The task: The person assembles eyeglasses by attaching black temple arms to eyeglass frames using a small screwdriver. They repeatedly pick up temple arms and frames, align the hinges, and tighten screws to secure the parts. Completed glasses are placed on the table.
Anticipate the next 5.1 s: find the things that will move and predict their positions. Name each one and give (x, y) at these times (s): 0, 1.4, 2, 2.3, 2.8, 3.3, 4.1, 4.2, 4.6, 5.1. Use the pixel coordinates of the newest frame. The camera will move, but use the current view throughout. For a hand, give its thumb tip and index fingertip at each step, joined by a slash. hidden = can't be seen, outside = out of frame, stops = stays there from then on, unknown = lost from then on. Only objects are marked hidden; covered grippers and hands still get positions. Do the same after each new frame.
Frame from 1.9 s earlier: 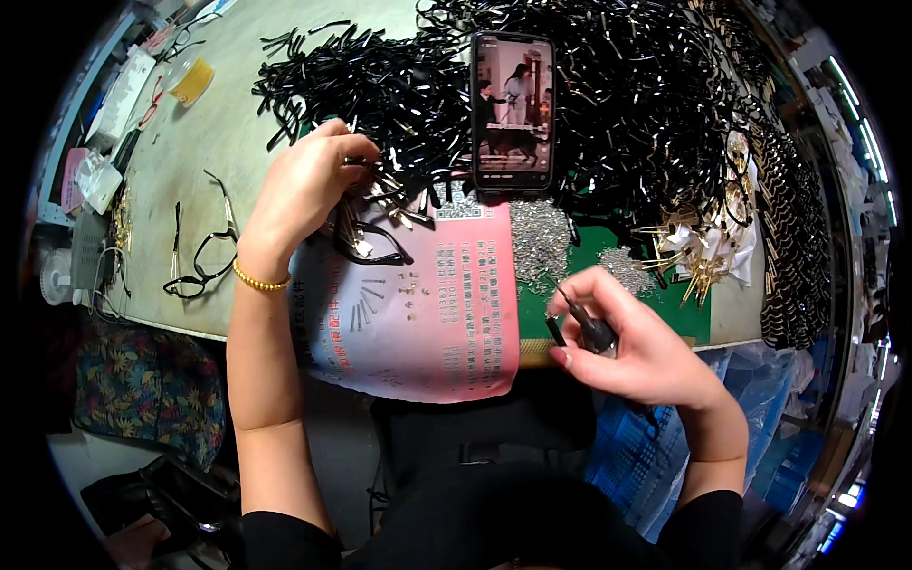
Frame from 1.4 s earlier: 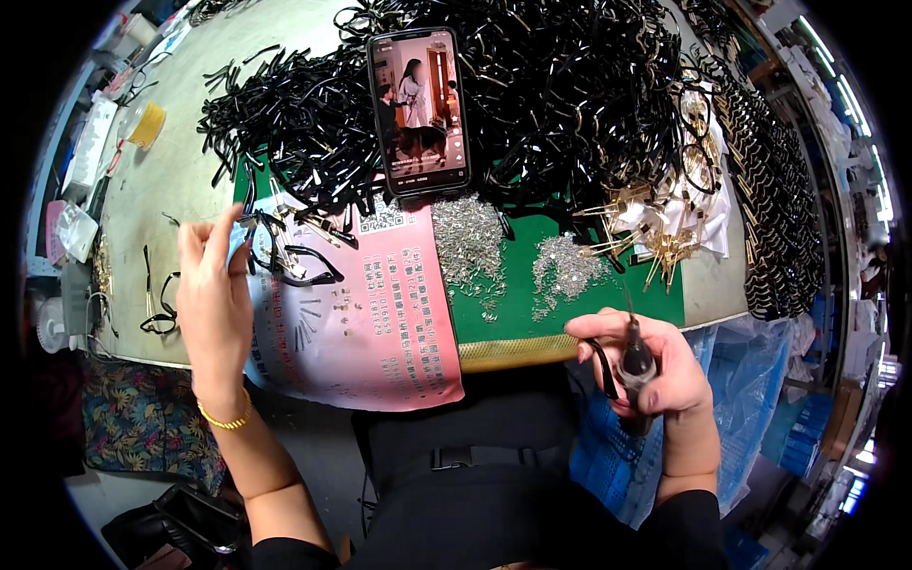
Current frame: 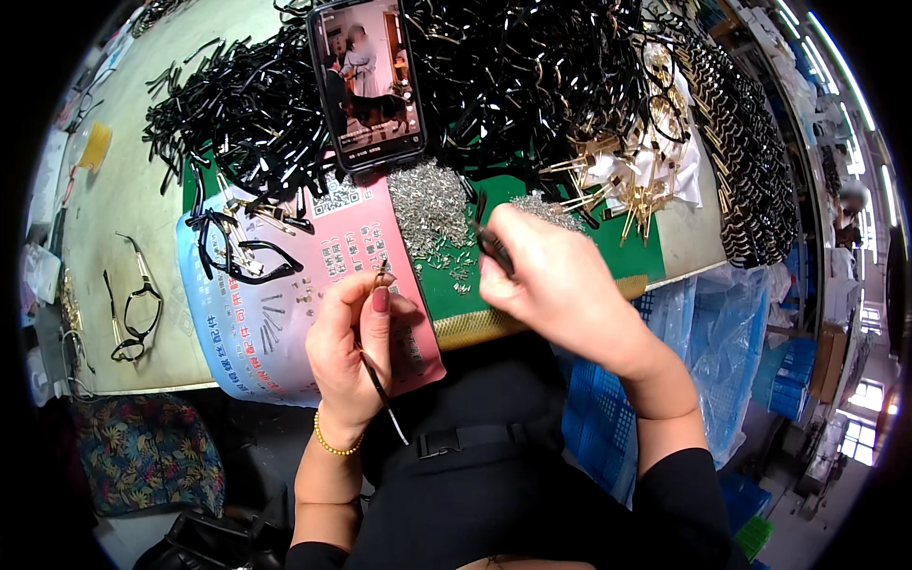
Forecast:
small black electric screwdriver: (497, 252) (580, 305) (577, 314) (550, 290) (519, 285) (521, 322) (521, 322) (521, 322) (518, 326) (665, 222)
black and gold temple arm: (373, 373) (461, 418) (470, 416) (415, 412) (388, 414) (411, 391) (438, 384) (441, 386) (449, 386) (293, 369)
black and gold temple arm: (383, 276) (514, 326) (517, 329) (445, 289) (427, 287) (438, 272) (446, 266) (446, 268) (447, 271) (262, 265)
left hand: (378, 292)/(381, 280) (495, 350)/(504, 334) (500, 350)/(506, 334) (442, 326)/(447, 312) (425, 320)/(433, 305) (430, 309)/(435, 292) (432, 315)/(431, 290) (433, 316)/(431, 290) (429, 317)/(431, 288) (293, 296)/(296, 273)
right hand: (488, 262)/(501, 248) (528, 301)/(529, 294) (521, 322)/(528, 312) (554, 307)/(541, 271) (547, 298)/(512, 261) (498, 325)/(465, 287) (497, 324)/(460, 288) (499, 325)/(461, 288) (497, 327)/(469, 294) (614, 209)/(615, 191)

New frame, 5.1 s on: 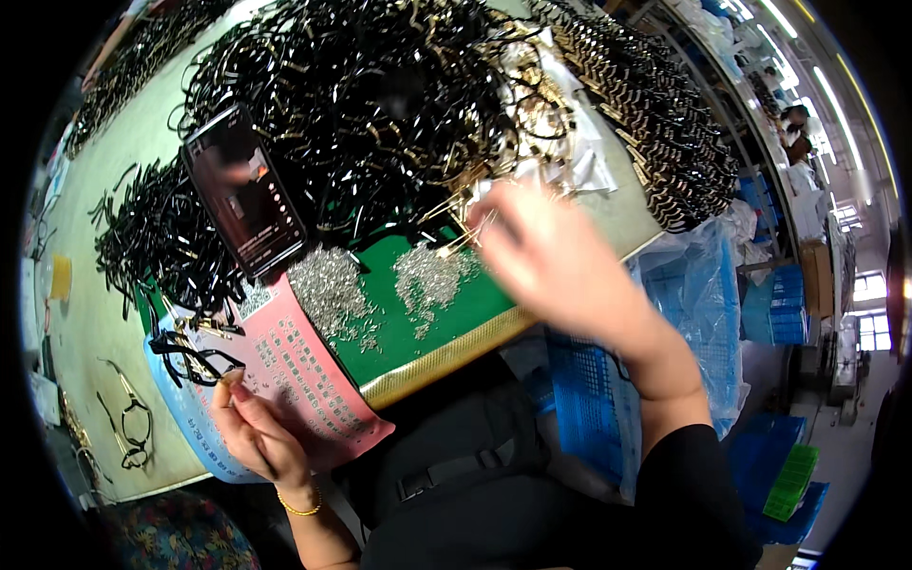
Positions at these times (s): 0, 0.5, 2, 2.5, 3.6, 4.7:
small black electric screwdriver: (552, 233) (636, 127) (450, 330) (434, 355) (391, 357) (371, 361)
black and gold temple arm: (261, 449) (282, 458) hidden hidden hidden (312, 351)
black and gold temple arm: (214, 368) (215, 368) (179, 350) (260, 338) hidden (279, 319)
black eyeglass frame: hidden hidden (317, 390) (342, 445) (358, 441) (351, 432)
left hand: (244, 389)/(243, 368) (249, 389)/(237, 364) (223, 356)/(228, 338) (291, 369)/(295, 350) (303, 369)/(307, 359) (301, 355)/(299, 338)
right hand: (489, 239)/(492, 218) (613, 118)/(621, 117) (460, 350)/(394, 325) (437, 379)/(359, 361) (412, 377)/(346, 371) (381, 369)/(357, 330)

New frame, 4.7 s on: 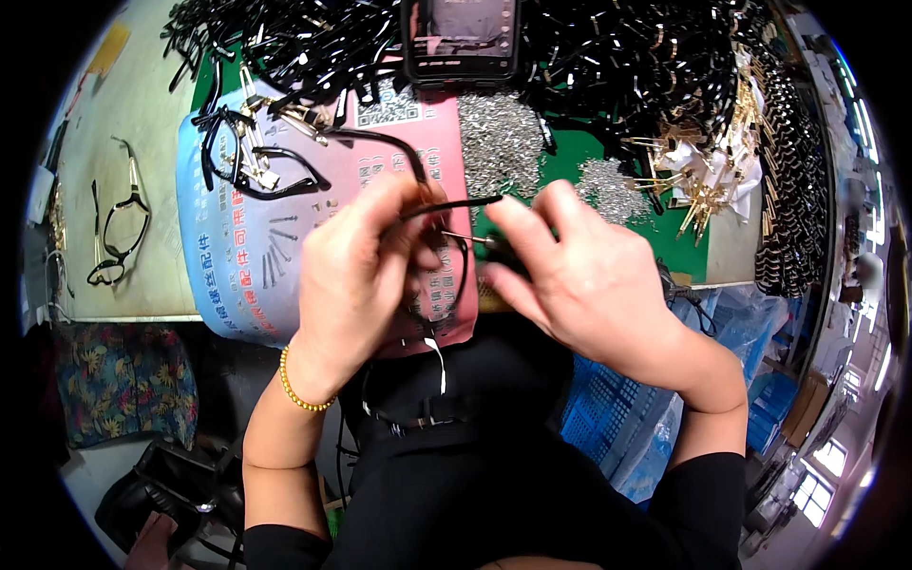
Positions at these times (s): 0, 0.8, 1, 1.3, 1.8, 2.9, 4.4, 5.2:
small black electric screwdriver: (504, 254) (577, 256) (575, 256) (574, 255) hidden (640, 292) (545, 124) (658, 181)
black and gold temple arm: (435, 208) (228, 291) (238, 354) (358, 433) (324, 384) (345, 417) (417, 401) (94, 199)
black and gold temple arm: (406, 150) (315, 56) (315, 56) (328, 43) (272, 56) (289, 65) (120, 173) (129, 155)
black eyeglass frame: (425, 328) (389, 220) (389, 220) (390, 211) (379, 186) (394, 188) (250, 305) (116, 236)
left hand: (414, 207)/(425, 185) (280, 267)/(279, 245) (305, 290)/(305, 274) (426, 347)/(401, 352) (410, 321)/(383, 318) (413, 319)/(405, 308) (363, 354)/(321, 324) (239, 89)/(225, 102)
right hand: (506, 267)/(510, 209) (587, 260)/(561, 207) (590, 261)/(560, 200) (599, 269)/(564, 211) (603, 268)/(552, 203) (515, 316)/(445, 278) (563, 143)/(565, 114) (625, 192)/(628, 181)

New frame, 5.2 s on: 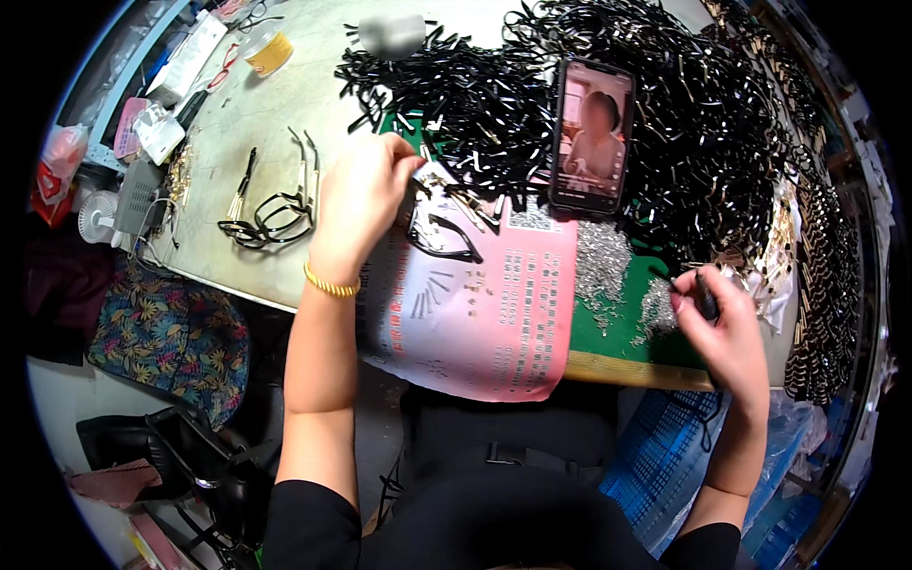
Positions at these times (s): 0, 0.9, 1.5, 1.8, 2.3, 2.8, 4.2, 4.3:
small black electric screwdriver: (704, 298) (675, 407) (646, 428) (676, 377) (659, 371) (656, 368) hidden hidden
black and gold temple arm: (425, 171) (602, 379) (595, 416) (588, 359) (619, 322) (602, 315) (367, 270) (375, 262)
left hand: (422, 157)/(405, 162) (588, 383)/(602, 366) (576, 419)/(583, 414) (563, 386)/(568, 382) (613, 352)/(614, 344) (595, 347)/(600, 338) (396, 208)/(405, 202) (403, 206)/(411, 200)
right hand: (680, 304)/(684, 296) (635, 407)/(640, 394) (619, 434)/(627, 421) (662, 387)/(669, 354) (666, 379)/(654, 341) (660, 376)/(645, 339) (513, 254)/(520, 240) (511, 251)/(522, 237)

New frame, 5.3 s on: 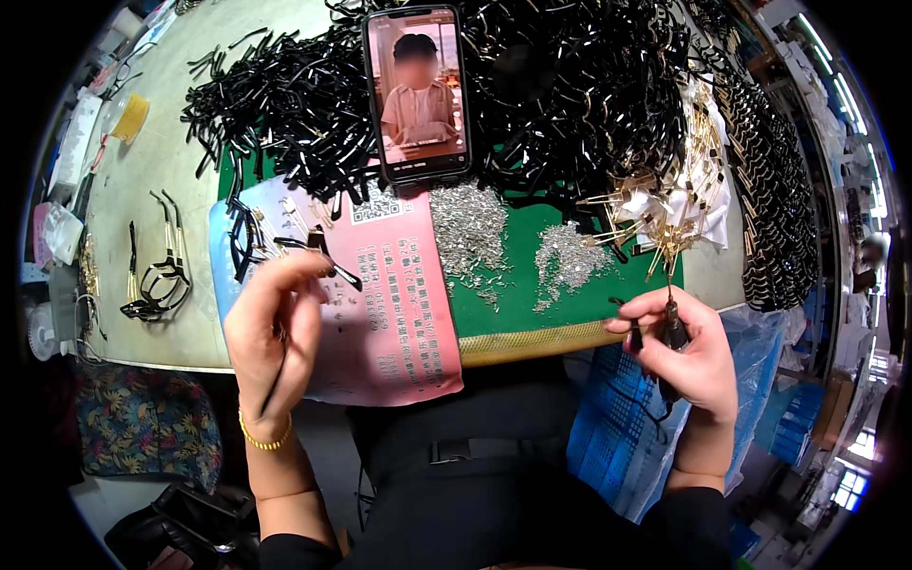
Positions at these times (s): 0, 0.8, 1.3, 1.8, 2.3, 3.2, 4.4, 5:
small black electric screwdriver: (673, 331) (606, 338) (587, 338) (559, 320) (569, 338) hidden (568, 324) (557, 316)
black and gold temple arm: (275, 373) (444, 421) (456, 436) (419, 377) (426, 369) hidden (372, 388) (257, 300)
black and gold temple arm: hidden (529, 357) (502, 334) (461, 310) (480, 288) hidden (410, 255) (277, 238)
left hand: (317, 286)/(318, 260) (514, 385)/(529, 370) (485, 373)/(487, 357) (465, 342)/(471, 339) (474, 331)/(484, 313) (355, 285)/(363, 270) (424, 301)/(432, 288) (329, 265)/(344, 244)
right hand: (621, 346)/(621, 312) (555, 342)/(555, 336) (579, 345)/(569, 314) (584, 338)/(553, 304) (563, 350)/(530, 308) (578, 308)/(592, 268) (558, 346)/(522, 306) (548, 338)/(502, 292)

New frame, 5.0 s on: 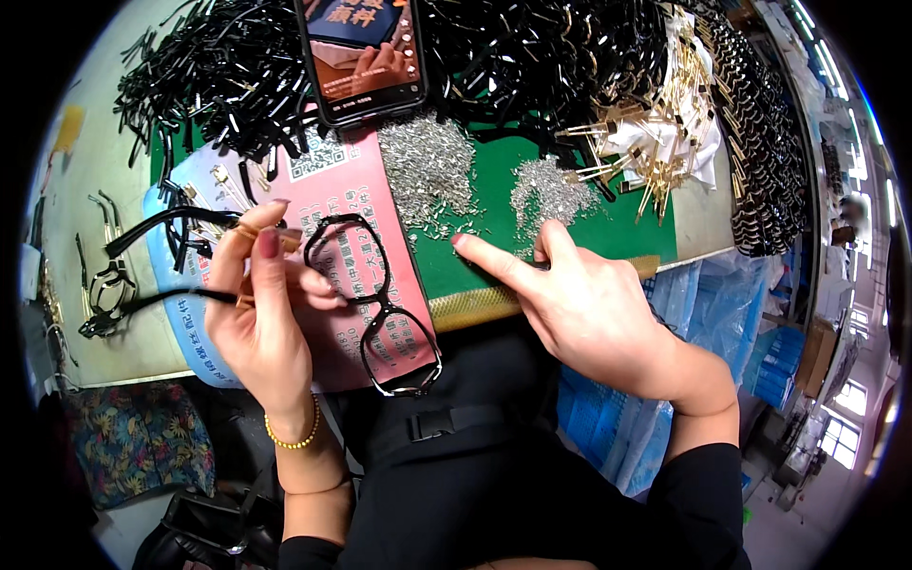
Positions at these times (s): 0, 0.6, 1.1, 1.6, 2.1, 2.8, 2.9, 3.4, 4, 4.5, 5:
small black electric screwdriver: (542, 266) (495, 298) (484, 282) (481, 278) (476, 278) (467, 264) (471, 264) (560, 263) (583, 279) (604, 294) (598, 295)
black and gold temple arm: (192, 294) (297, 245) (336, 244) (329, 219) (331, 229) (340, 228) (340, 225) (177, 264) (329, 511) (310, 419) (335, 436)
black and gold temple arm: (207, 215) (320, 219) (360, 236) (342, 200) (348, 206) (359, 201) (361, 194) (310, 131) (310, 131) (243, 83) (229, 100)
black eyeglass frame: (376, 304) (376, 368) (387, 367) (390, 367) (392, 367) (392, 368) (393, 366) (350, 270) (350, 270) (349, 229) (343, 227)
left hand: (267, 236)/(284, 208) (352, 253)/(353, 237) (359, 257)/(369, 253) (360, 258)/(361, 244) (369, 261)/(367, 249) (368, 257)/(367, 251) (367, 252)/(368, 239) (169, 273)/(191, 229) (360, 404)/(335, 411) (372, 350)/(355, 349) (364, 352)/(361, 346)
right hand: (532, 291)/(475, 243) (500, 327)/(423, 289) (492, 315)/(417, 282) (483, 306)/(412, 277) (481, 299)/(403, 269) (451, 282)/(409, 237) (455, 280)/(420, 235) (552, 287)/(497, 242) (530, 306)/(461, 262) (480, 333)/(406, 304) (477, 334)/(398, 312)

